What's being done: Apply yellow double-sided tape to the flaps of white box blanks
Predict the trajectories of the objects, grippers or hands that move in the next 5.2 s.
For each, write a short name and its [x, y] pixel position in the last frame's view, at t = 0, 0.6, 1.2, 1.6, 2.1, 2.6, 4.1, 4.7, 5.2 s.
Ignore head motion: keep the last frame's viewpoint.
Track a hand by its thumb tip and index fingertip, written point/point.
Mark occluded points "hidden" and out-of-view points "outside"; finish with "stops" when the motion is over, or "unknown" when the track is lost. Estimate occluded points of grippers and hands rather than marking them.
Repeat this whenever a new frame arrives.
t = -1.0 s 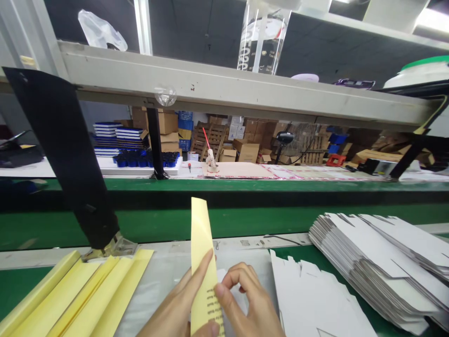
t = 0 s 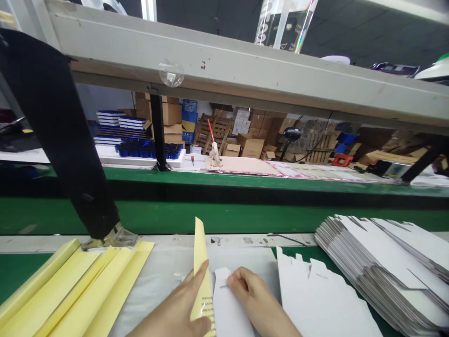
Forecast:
yellow adhesive backing strip: [202, 279] [202, 279] [202, 282] [194, 277] [192, 270] [210, 271] [202, 280] stops
white box blank: [229, 307] [229, 307] [229, 307] [226, 307] [314, 295] [326, 301] stops
left hand: [200, 321]/[203, 264] [201, 320]/[204, 264] [202, 319]/[203, 264] [195, 305]/[199, 250] [199, 297]/[196, 241] outside/[220, 255] [202, 331]/[204, 266] stops
right hand: [231, 274]/[237, 291] [232, 274]/[235, 291] [233, 274]/[232, 278] [230, 316]/[238, 279] [339, 279]/[334, 269] [226, 297]/[225, 311] [233, 279]/[239, 297] stops

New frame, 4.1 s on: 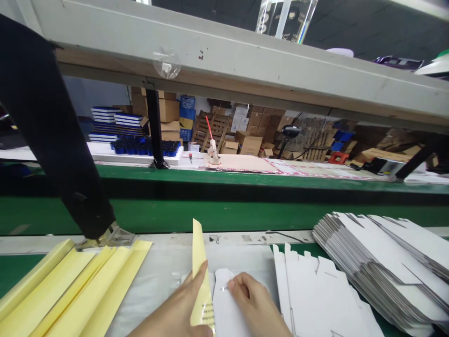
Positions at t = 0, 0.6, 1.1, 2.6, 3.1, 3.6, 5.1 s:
yellow adhesive backing strip: [201, 279] [201, 280] [201, 281] [198, 269] [205, 268] [199, 278] [201, 282]
white box blank: [227, 309] [227, 309] [227, 309] [324, 292] [333, 306] stops
left hand: [200, 330]/[202, 264] [201, 332]/[204, 265] [202, 332]/[203, 265] [212, 312]/[205, 241] [212, 326]/[218, 256] [201, 332]/[205, 270] [205, 328]/[206, 269]
right hand: [232, 278]/[238, 295] [232, 276]/[237, 295] [231, 277]/[236, 295] [332, 252]/[329, 249] [224, 289]/[226, 303] [233, 272]/[241, 290] [238, 276]/[233, 275]

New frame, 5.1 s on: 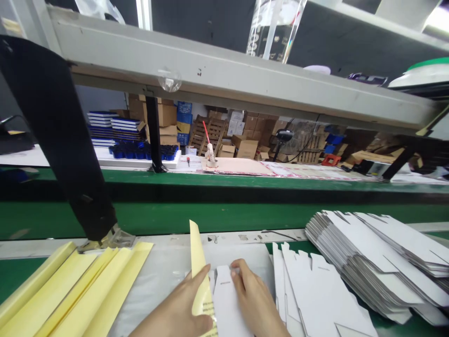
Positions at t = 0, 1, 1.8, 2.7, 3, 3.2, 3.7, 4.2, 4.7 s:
yellow adhesive backing strip: [201, 279] [200, 264] [200, 272] [201, 278] [202, 279] [201, 280] [202, 280] [201, 281] [190, 265]
white box blank: [227, 305] [322, 293] stops
left hand: [205, 320]/[205, 267] [210, 308]/[210, 249] [203, 316]/[208, 259] [205, 324]/[207, 269] [205, 321]/[207, 268] [206, 321]/[207, 269] [206, 323]/[207, 269] [207, 321]/[207, 269] [197, 291]/[203, 246]
right hand: [236, 272]/[231, 272] [334, 259]/[335, 250] [236, 264]/[240, 284] [233, 275]/[237, 291] [234, 272]/[240, 290] [231, 274]/[238, 291] [230, 275]/[235, 292] [228, 277]/[233, 280] [236, 294]/[237, 279]

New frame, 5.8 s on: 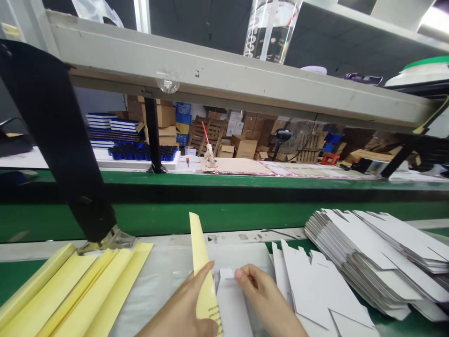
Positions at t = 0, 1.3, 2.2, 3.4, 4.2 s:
yellow adhesive backing strip: [203, 276] [202, 281] [193, 267] [201, 269] [201, 278]
white box blank: [232, 307] [232, 307] [224, 305] [335, 293] [335, 293]
left hand: [206, 327]/[210, 264] [208, 327]/[208, 268] [205, 302]/[199, 248] [204, 326]/[211, 258] [205, 333]/[207, 272]
right hand: [236, 269]/[242, 289] [236, 275]/[238, 291] [231, 306]/[243, 275] [233, 284]/[234, 301] [235, 276]/[238, 292]

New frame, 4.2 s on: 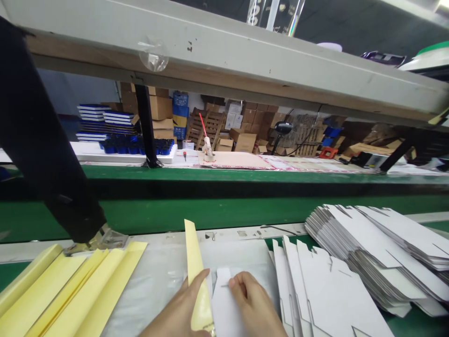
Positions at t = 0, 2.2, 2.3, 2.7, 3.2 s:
left hand: outside/[205, 272] outside/[214, 257] [215, 335]/[214, 257] [198, 326]/[203, 261] [200, 329]/[203, 268]

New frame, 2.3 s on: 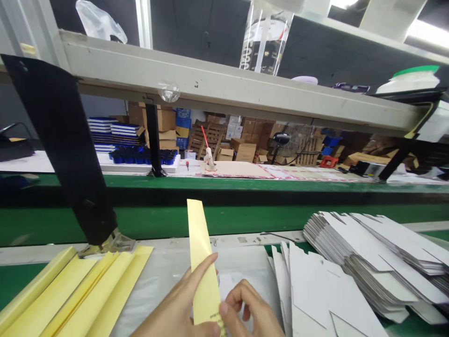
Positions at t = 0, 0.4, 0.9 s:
yellow adhesive backing strip: [203, 268] [198, 276] [200, 281]
left hand: [217, 324]/[215, 257] [201, 323]/[205, 263] [203, 328]/[205, 272]
right hand: [221, 301]/[226, 315] [232, 275]/[237, 294] [233, 279]/[238, 298]

